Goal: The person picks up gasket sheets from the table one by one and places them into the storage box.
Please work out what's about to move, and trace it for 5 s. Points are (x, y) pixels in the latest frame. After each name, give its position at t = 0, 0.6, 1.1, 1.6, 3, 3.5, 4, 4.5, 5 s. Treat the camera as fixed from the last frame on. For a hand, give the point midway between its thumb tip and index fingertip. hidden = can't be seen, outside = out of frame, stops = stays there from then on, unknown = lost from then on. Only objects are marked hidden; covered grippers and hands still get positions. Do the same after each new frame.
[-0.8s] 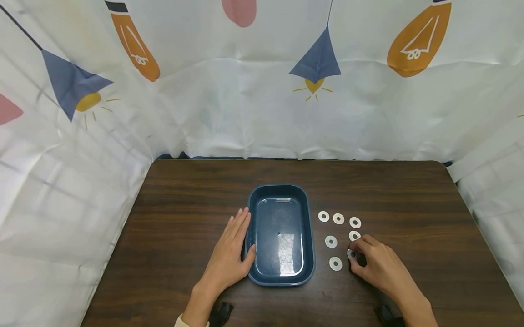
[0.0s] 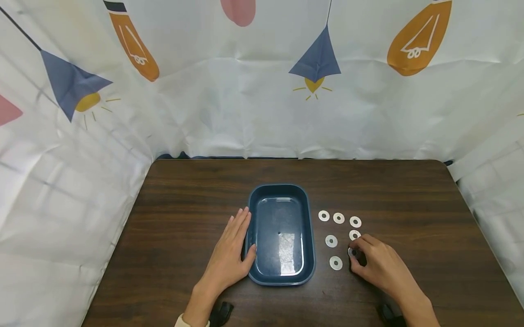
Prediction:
silver ring gasket: (352, 252) (350, 251) (348, 247) (345, 245) (334, 245) (325, 240) (312, 236) (300, 234) (291, 231)
right hand: (346, 256) (345, 256) (343, 250) (339, 247) (329, 248) (320, 245) (305, 241) (291, 237) (282, 235)

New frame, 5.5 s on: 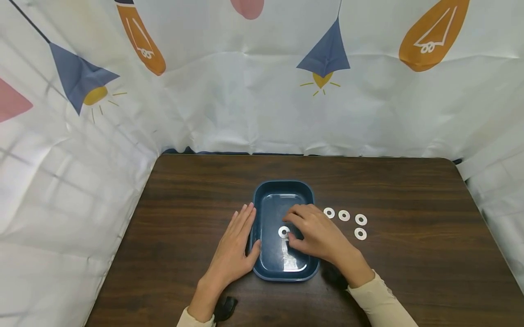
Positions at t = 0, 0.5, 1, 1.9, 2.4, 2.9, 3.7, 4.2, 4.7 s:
right hand: (278, 230) (287, 226) (296, 227) (326, 241) (334, 255) (334, 262) stops

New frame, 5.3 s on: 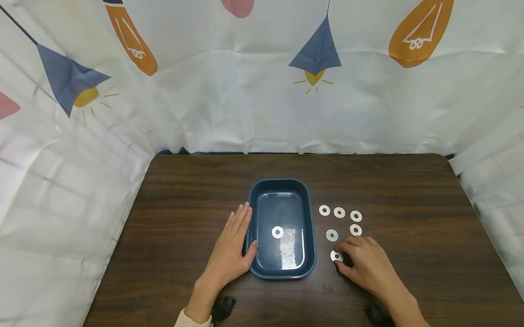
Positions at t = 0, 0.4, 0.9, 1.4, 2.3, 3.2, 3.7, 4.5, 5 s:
silver ring gasket: (337, 256) (336, 256) (335, 255) (336, 254) (334, 251) (329, 236) (324, 230) (310, 224) (305, 220)
right hand: (331, 259) (331, 259) (330, 258) (330, 257) (328, 255) (325, 241) (318, 235) (304, 229) (297, 225)

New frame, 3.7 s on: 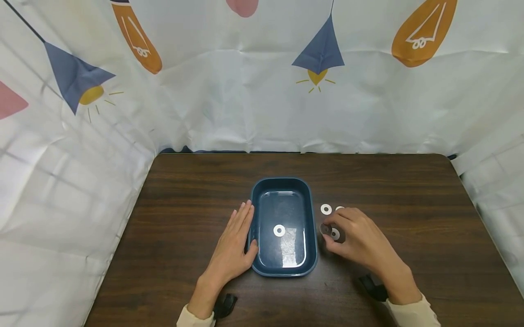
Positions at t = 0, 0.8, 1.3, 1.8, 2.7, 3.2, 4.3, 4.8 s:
silver ring gasket: (326, 229) (312, 223) (307, 219) (300, 215) (288, 209) (279, 207) (269, 216) (269, 216)
right hand: (320, 234) (306, 228) (299, 224) (292, 220) (280, 212) (271, 210) (270, 203) (286, 201)

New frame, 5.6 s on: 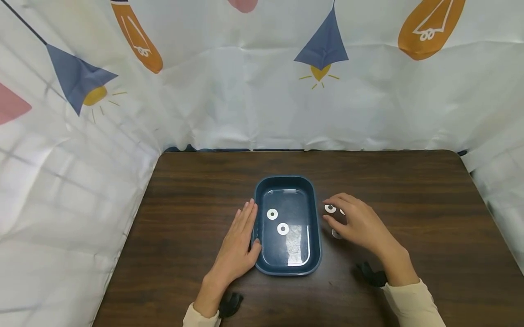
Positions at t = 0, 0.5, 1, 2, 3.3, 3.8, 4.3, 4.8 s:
right hand: (319, 213) (333, 226) (332, 234) stops

